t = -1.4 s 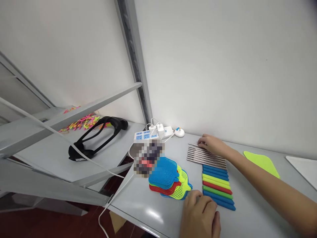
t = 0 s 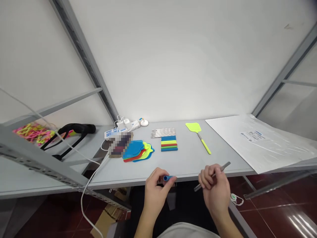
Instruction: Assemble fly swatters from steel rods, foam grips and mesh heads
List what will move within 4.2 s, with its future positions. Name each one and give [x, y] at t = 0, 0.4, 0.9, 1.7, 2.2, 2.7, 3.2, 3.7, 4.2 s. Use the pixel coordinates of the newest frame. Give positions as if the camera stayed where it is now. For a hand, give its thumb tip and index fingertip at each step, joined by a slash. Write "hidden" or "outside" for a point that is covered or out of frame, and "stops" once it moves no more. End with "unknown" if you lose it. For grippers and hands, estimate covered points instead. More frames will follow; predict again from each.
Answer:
telescopic steel rod: [212, 177] [236, 220] [227, 208] [179, 165] [161, 143] [161, 138] [162, 142] [191, 144] [194, 154]
blue foam grip: [167, 178] [185, 197] [188, 203] [175, 162] [167, 158] [167, 157] [173, 156] [180, 155] [182, 165]
left hand: [173, 176]/[168, 180] [189, 199]/[193, 196] [196, 206]/[200, 200] [179, 163]/[182, 163] [173, 155]/[177, 155] [173, 152]/[176, 150] [174, 155]/[177, 152] [175, 159]/[175, 160] [172, 169]/[169, 180]
right hand: [216, 166]/[212, 176] [253, 194]/[236, 216] [258, 188]/[237, 205] [182, 141]/[179, 149] [161, 133]/[166, 145] [159, 138]/[166, 147] [163, 139]/[167, 149] [208, 133]/[202, 146] [211, 141]/[207, 150]

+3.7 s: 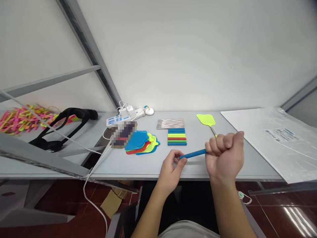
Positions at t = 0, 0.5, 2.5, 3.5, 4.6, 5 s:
telescopic steel rod: [218, 147] [218, 158] hidden [170, 173] [171, 175] [165, 180]
blue foam grip: [193, 155] [196, 168] hidden [188, 185] [194, 187] [189, 193]
blue mesh swatter head: [137, 140] [137, 140] hidden [141, 152] [132, 152] [127, 150]
left hand: [185, 157]/[184, 158] [181, 170]/[176, 182] [183, 171]/[170, 149] [148, 157]/[156, 149] [145, 164]/[163, 167] [133, 177]/[162, 181]
right hand: [239, 131]/[226, 148] [242, 142]/[233, 153] unknown

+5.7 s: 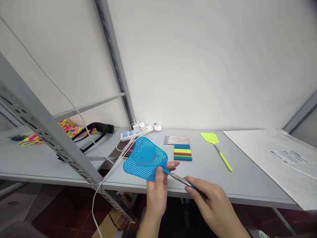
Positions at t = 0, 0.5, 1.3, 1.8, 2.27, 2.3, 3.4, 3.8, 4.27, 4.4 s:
telescopic steel rod: [181, 179] [179, 176] [201, 176] [196, 176] [207, 169] [206, 167] [182, 152] [188, 157] [188, 165] [186, 166]
blue foam grip: [200, 192] [220, 187] [255, 179] [271, 188] [309, 183] [308, 183] hidden hidden hidden hidden
blue mesh swatter head: [145, 160] [140, 167] [145, 175] [111, 163] [122, 157] [123, 155] [116, 133] [130, 139] [123, 149] [122, 150]
left hand: [160, 169]/[171, 166] [166, 173]/[174, 169] [166, 173]/[172, 170] [129, 162]/[135, 164] [139, 155]/[143, 155] [144, 156]/[147, 155] [160, 143]/[164, 146] [181, 152]/[183, 154] [130, 146]/[143, 140] [126, 148]/[137, 141]
right hand: [190, 190]/[183, 182] [180, 178]/[184, 183] [201, 176]/[201, 173] [220, 181]/[226, 186] [247, 175]/[253, 180] [245, 176]/[250, 180] [250, 171]/[257, 176] [229, 171]/[236, 175] [225, 176]/[233, 181] [224, 177]/[231, 182]

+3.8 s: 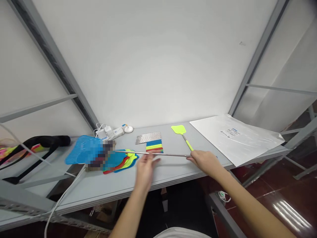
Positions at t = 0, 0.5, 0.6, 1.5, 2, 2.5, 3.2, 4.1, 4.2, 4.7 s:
telescopic steel rod: [156, 154] [157, 161] [156, 162] [162, 157] [190, 131] [177, 137] [177, 139] stops
blue foam grip: hidden hidden hidden [170, 162] [198, 146] [184, 145] [184, 148] [184, 149] [184, 149] [181, 150]
blue mesh swatter head: [85, 151] [79, 163] [81, 164] [145, 146] [183, 124] [170, 131] [169, 132] [171, 132] stops
left hand: [147, 151]/[151, 152] [87, 158]/[104, 149] [83, 161]/[97, 151] [148, 151]/[157, 150] [188, 154]/[187, 157] [190, 161]/[187, 156] [188, 156]/[187, 154] [190, 159]/[188, 155] [189, 158]/[188, 155] [191, 161]/[188, 158]
right hand: [191, 156]/[197, 158] [188, 162]/[194, 163] [187, 163]/[193, 165] [165, 161]/[163, 159] [187, 132]/[188, 134] [176, 133]/[175, 138] [185, 135]/[190, 140] [182, 141]/[189, 143] [182, 141]/[190, 143] [180, 135]/[187, 140]

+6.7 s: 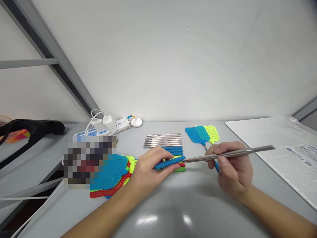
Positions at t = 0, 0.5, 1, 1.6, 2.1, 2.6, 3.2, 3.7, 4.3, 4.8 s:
telescopic steel rod: [229, 154] [233, 150] [212, 145] [213, 169] [188, 173] [181, 176] [187, 184] [179, 177] [71, 218] [87, 222]
blue foam grip: [170, 163] [175, 165] [175, 169] [184, 183] [183, 185] hidden hidden hidden outside outside
blue mesh swatter head: [109, 172] [109, 172] [109, 172] [109, 172] [109, 172] [109, 172] [109, 172] [109, 172] [109, 172] [111, 188]
left hand: [177, 166]/[174, 161] [176, 169]/[177, 171] [178, 172]/[179, 174] [189, 190]/[186, 192] [200, 204]/[197, 190] [192, 191]/[203, 187] [192, 197]/[203, 197] [187, 194]/[188, 194] outside outside/[100, 235]
right hand: [216, 158]/[215, 154] [225, 150]/[227, 149] [215, 140]/[213, 143] [196, 177]/[193, 171] [186, 154]/[193, 181] [172, 165]/[184, 187] [177, 178]/[183, 198] [167, 187]/[158, 176] [120, 211]/[113, 190] [117, 207]/[112, 197]

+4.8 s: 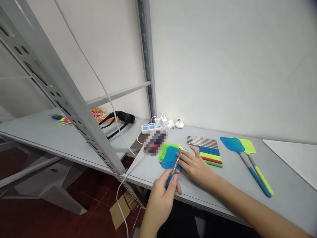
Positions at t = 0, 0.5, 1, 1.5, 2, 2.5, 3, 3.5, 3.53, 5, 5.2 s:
telescopic steel rod: [176, 163] [218, 189] [233, 208] [229, 198] [229, 199] [231, 203] [233, 210] [232, 208] [232, 207] [253, 213] [248, 217]
blue foam grip: [169, 181] [205, 208] [215, 221] hidden hidden hidden hidden hidden hidden hidden hidden
blue mesh swatter head: [171, 159] [266, 155] [281, 187] [268, 185] [272, 189] [274, 192] [269, 188] [267, 190] [267, 189] outside outside
left hand: [177, 175]/[179, 173] [217, 206]/[218, 201] [235, 222]/[236, 213] [216, 207]/[218, 193] [217, 208]/[217, 195] [219, 213]/[220, 202] [226, 219]/[228, 221] [225, 219]/[225, 214] [225, 219]/[224, 212] [210, 200]/[217, 202] [217, 204]/[226, 208]
right hand: [182, 166]/[176, 162] [275, 174]/[269, 174] [279, 206]/[267, 203] [266, 200]/[259, 202] [268, 202]/[261, 203] [268, 205]/[259, 208] [253, 203]/[247, 213] [253, 205]/[248, 221] [252, 204]/[246, 219] [297, 212]/[297, 234] [263, 208]/[262, 228]

